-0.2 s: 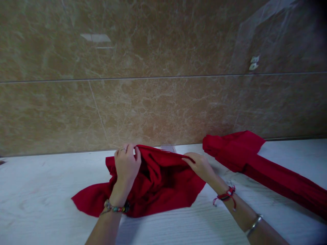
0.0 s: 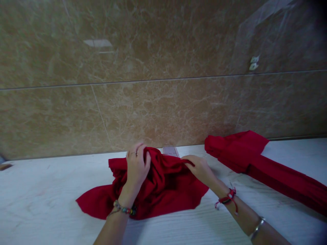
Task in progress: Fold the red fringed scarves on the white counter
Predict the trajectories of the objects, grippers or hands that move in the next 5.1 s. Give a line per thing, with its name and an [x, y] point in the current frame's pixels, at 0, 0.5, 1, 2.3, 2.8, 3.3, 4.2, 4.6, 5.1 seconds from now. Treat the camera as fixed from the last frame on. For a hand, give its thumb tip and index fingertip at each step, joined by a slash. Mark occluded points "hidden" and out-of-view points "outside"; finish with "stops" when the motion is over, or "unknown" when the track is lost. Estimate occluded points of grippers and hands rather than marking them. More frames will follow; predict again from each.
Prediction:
red fringed scarf: [148, 186] [149, 186] [143, 187] [142, 153] [130, 183] [135, 186] [131, 185] [133, 174] [140, 179]
left hand: [145, 152]/[145, 146] [142, 152]/[142, 149] [175, 172]/[177, 163] [85, 111]/[88, 114] [99, 169]/[101, 163] [145, 154]/[149, 156] [90, 160]/[92, 157] [103, 191]/[119, 178] [137, 177]/[144, 166]
right hand: [186, 162]/[180, 161] [191, 159]/[184, 158] [184, 163]/[178, 163] [223, 121]/[212, 119] [187, 161]/[184, 162] [188, 159]/[182, 157] [203, 161]/[198, 158] [195, 178]/[189, 175] [189, 175]/[185, 176]

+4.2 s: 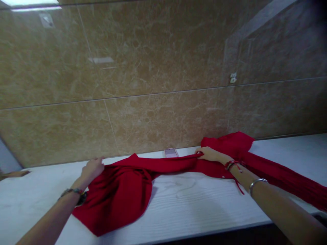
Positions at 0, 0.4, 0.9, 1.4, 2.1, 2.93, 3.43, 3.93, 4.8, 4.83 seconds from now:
red fringed scarf: [141, 180] [141, 172] [148, 174] [147, 180] [148, 176] [147, 172] [144, 151] [155, 168] [149, 192] [149, 193]
left hand: [106, 161]/[106, 159] [117, 187]/[129, 176] [145, 174]/[150, 165] [130, 200]/[140, 194] [133, 179]/[141, 175] [137, 171]/[138, 171] [103, 145]/[104, 147] [121, 135]/[118, 140] [155, 168]/[152, 162] [155, 168]/[152, 162]
right hand: [199, 158]/[195, 156] [194, 173]/[189, 172] [187, 168]/[185, 169] [206, 195]/[197, 190] [208, 178]/[201, 169] [208, 165]/[203, 167] [231, 118]/[227, 121] [212, 119]/[211, 124] [186, 162]/[185, 157] [186, 162]/[186, 157]

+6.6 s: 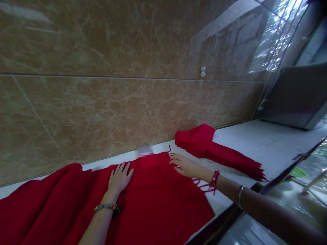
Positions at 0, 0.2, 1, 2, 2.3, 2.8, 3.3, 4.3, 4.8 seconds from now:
red fringed scarf: [115, 201] [117, 206] [115, 205] [109, 205] [109, 207] [107, 207] [107, 208] [109, 207] [106, 209]
left hand: [132, 170]/[129, 163] [132, 170]/[129, 163] [152, 188]/[152, 173] [170, 196]/[173, 181] [178, 208]/[179, 196] [172, 195]/[176, 186] [175, 197]/[179, 191] [176, 198]/[180, 191] [171, 189]/[175, 183]
right hand: [175, 167]/[171, 166] [188, 178]/[182, 178] [212, 182]/[206, 184] [203, 198]/[189, 192] [201, 193]/[187, 186] [192, 200]/[183, 179] [195, 174]/[190, 175] [189, 187]/[183, 171] [185, 193]/[176, 175]

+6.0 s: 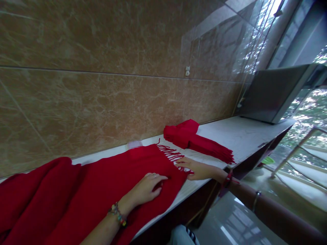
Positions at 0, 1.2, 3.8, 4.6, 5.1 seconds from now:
left hand: [162, 189]/[169, 180] [160, 186]/[159, 172] [161, 184]/[159, 170] [159, 179]/[160, 168] unknown
right hand: [188, 177]/[175, 166] [180, 173]/[181, 172] unknown

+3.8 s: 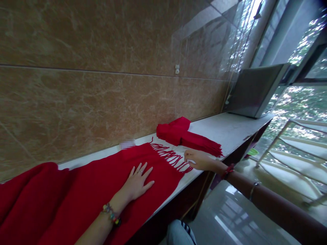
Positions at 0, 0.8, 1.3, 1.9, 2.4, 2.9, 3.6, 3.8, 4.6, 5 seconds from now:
red fringed scarf: [95, 197] [89, 199] [91, 196] [95, 196] [96, 191] [99, 191] [94, 194] [93, 195] stops

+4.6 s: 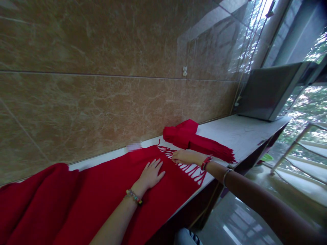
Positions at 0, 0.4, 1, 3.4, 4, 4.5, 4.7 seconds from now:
red fringed scarf: [101, 199] [100, 200] [99, 197] [108, 184] [107, 186] [107, 201] [107, 201]
left hand: [165, 172]/[163, 163] [165, 172]/[163, 163] [161, 170]/[159, 160] [155, 156]/[152, 151] [155, 156]/[153, 152] [150, 157]/[147, 150] [123, 165]/[119, 157]
right hand: [175, 162]/[175, 164] [183, 158]/[183, 159] [174, 165]/[171, 157] unknown

